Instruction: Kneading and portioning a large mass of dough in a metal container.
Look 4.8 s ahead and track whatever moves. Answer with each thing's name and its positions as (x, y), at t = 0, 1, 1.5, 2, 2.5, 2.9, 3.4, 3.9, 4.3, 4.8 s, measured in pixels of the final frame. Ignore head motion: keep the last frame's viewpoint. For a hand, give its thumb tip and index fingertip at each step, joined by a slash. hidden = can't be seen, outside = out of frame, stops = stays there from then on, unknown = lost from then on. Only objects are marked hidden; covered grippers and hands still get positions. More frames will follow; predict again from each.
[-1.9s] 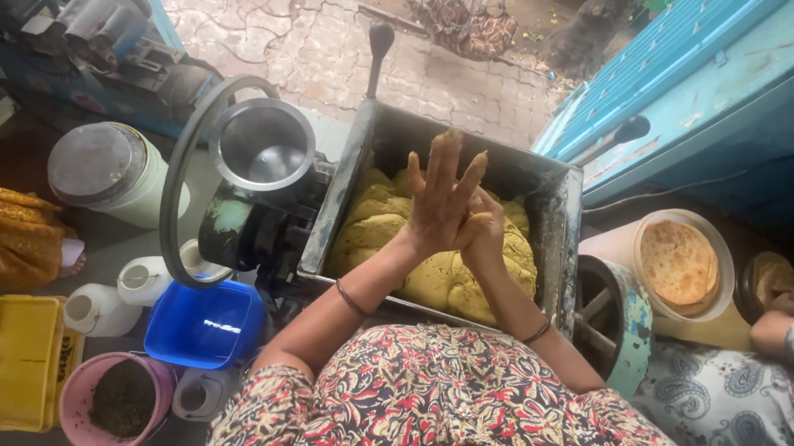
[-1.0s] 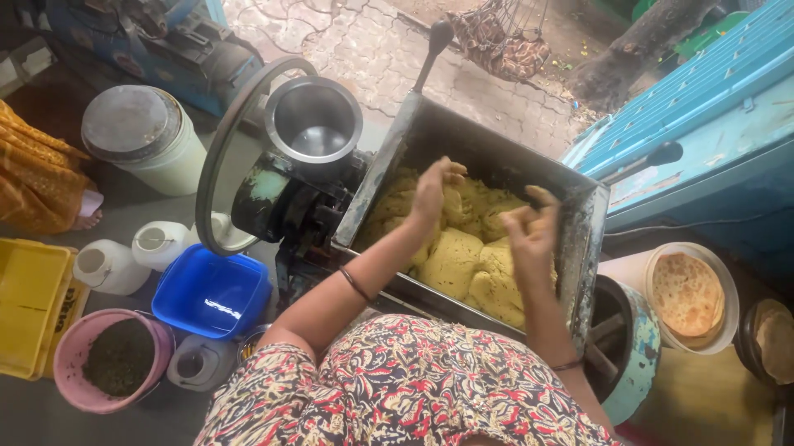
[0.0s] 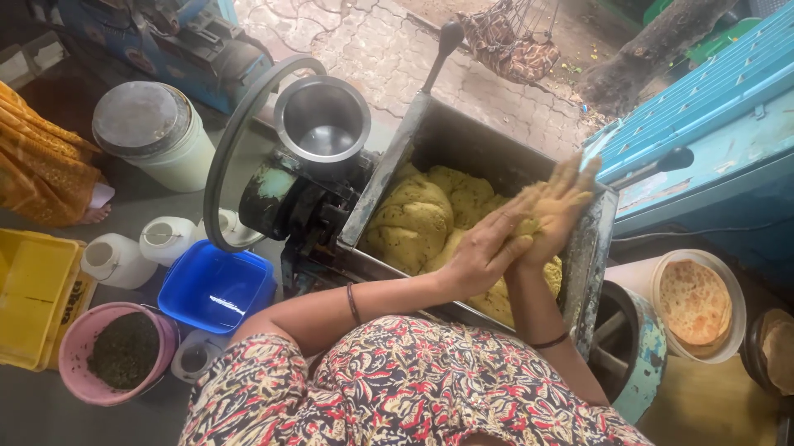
left hand: (523, 237)/(528, 191) (525, 187)/(524, 140) (517, 165)/(510, 116) (548, 261)/(522, 243) (527, 239)/(517, 194) (502, 193)/(491, 185) (546, 216)/(545, 167) (542, 222)/(543, 194) (493, 138)/(501, 132) (458, 138)/(457, 114)
right hand: (588, 200)/(596, 157) (535, 212)/(535, 167) (531, 224)/(519, 187) (585, 219)/(565, 169) (537, 193)/(518, 197) (573, 235)/(473, 204) (545, 183)/(526, 169) (621, 159)/(619, 133) (507, 195)/(505, 190) (505, 193)/(473, 171)

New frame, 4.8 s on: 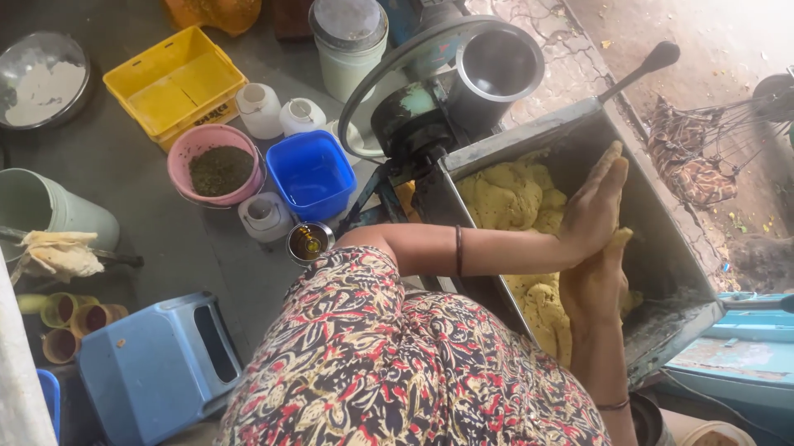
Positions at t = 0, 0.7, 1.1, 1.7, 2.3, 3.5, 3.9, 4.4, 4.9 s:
left hand: (616, 162)/(616, 144) (609, 222)/(605, 219) (673, 268)/(667, 214) (621, 155)/(627, 140) (624, 250)/(621, 254) (608, 166)/(613, 161) (611, 205)/(613, 187) (630, 223)/(626, 199) (594, 164)/(580, 161)
right hand: (624, 237)/(596, 203) (614, 194)/(611, 168) (687, 230)/(676, 185) (616, 220)/(602, 196) (662, 202)/(665, 186) (633, 216)/(641, 180) (640, 215)/(662, 174) (641, 214)/(640, 187) (628, 205)/(652, 179)

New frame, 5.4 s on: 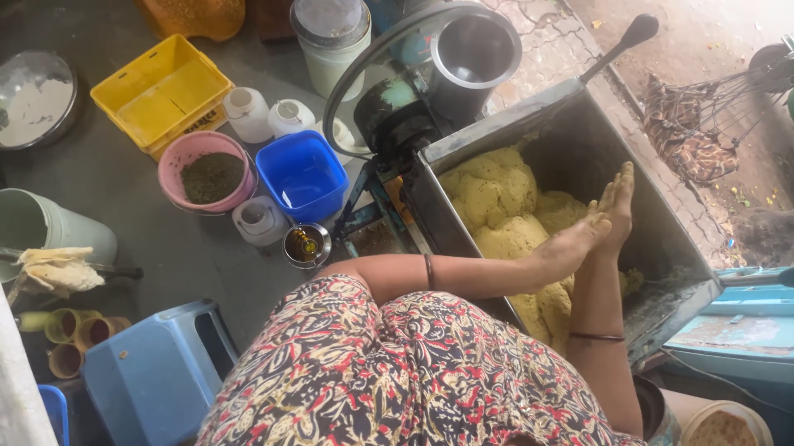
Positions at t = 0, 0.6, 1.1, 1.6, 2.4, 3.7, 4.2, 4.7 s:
left hand: (603, 221)/(598, 210) (492, 253)/(498, 222) (497, 229)/(508, 214) (473, 227)/(462, 225) (488, 194)/(482, 187) (490, 196)/(488, 188) (496, 200)/(487, 191) (496, 197)/(502, 182)
right hand: (628, 183)/(630, 161) (621, 181)/(623, 165) (598, 188)/(611, 176) (533, 161)/(536, 151) (489, 190)/(508, 160) (621, 245)/(623, 259) (576, 227)/(587, 248) (537, 243)/(564, 226)

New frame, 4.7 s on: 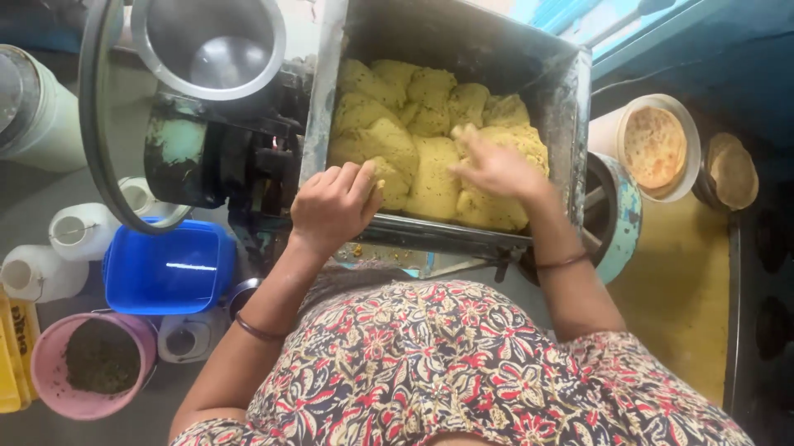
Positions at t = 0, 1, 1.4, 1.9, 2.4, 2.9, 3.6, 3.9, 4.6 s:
steel pot with flared rim: (208, 41) (208, 41) (220, 85) (187, 114) (49, 294) (134, 309) (141, 271) (104, 324) (110, 366)
left hand: (378, 183)/(370, 165) (316, 194)/(316, 181) (272, 274)/(276, 265) (286, 272)/(286, 263) (246, 359)/(244, 348) outside/(230, 437) outside outside (127, 367)/(143, 340)
right hand: (449, 167)/(461, 124) (302, 132)/(296, 37) (278, 119)/(277, 95) (248, 148)/(248, 125) (124, 290)/(78, 256) (152, 330)/(152, 294) (138, 283)/(139, 280) (131, 326)/(120, 315) (173, 367)/(161, 344)

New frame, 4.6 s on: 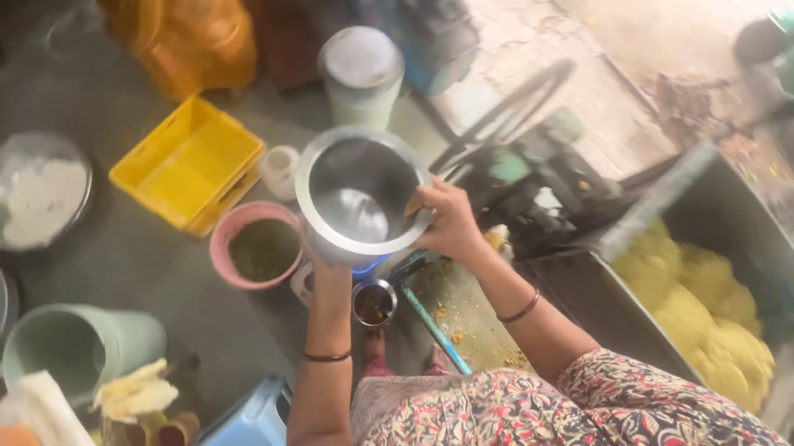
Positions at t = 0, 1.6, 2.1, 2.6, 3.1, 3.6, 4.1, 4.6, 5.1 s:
steel pot with flared rim: (363, 195) outside outside outside outside outside outside outside outside
large mass of yellow dough: (689, 316) (689, 316) (689, 316) (689, 316) (689, 316) (736, 232) (702, 216) (760, 223) (702, 200)
left hand: (317, 203)/(339, 190) outside unknown
right hand: (399, 238)/(409, 209) outside outside unknown

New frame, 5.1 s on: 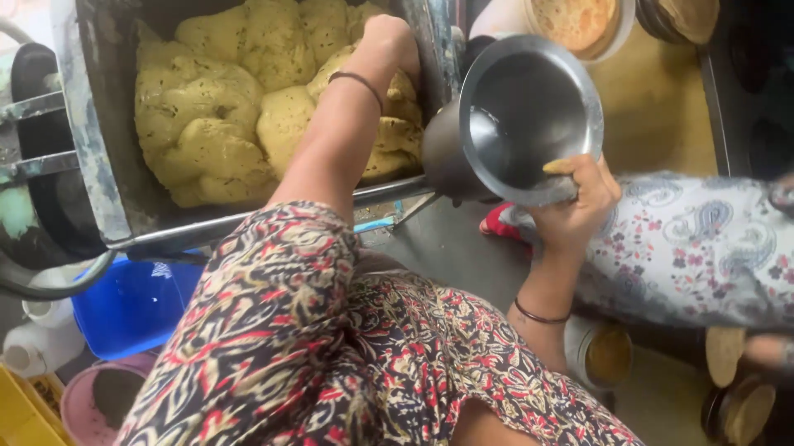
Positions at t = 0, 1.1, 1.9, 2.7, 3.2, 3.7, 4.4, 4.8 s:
steel pot with flared rim: (521, 124) (521, 129) (534, 126) (535, 108) (517, 110) (504, 117) (505, 120) (510, 105)
large mass of yellow dough: (273, 102) (275, 97) (298, 92) (293, 81) (253, 69) (274, 81) (281, 89) (279, 73)
left hand: (417, 85)/(402, 58) (284, 108)/(288, 91) (419, 141)/(413, 105) (308, 168)/(323, 168) (300, 89)/(297, 65) (314, 27)/(304, 0) (391, 35)/(382, 1) (375, 30)/(370, 12)
right hand: (512, 174)/(551, 171) (533, 164)/(554, 170) (522, 178)/(556, 177) (524, 152)/(558, 158) (524, 149)/(550, 152) (517, 154)/(538, 152) (512, 168)/(533, 157) (504, 158)/(534, 149)

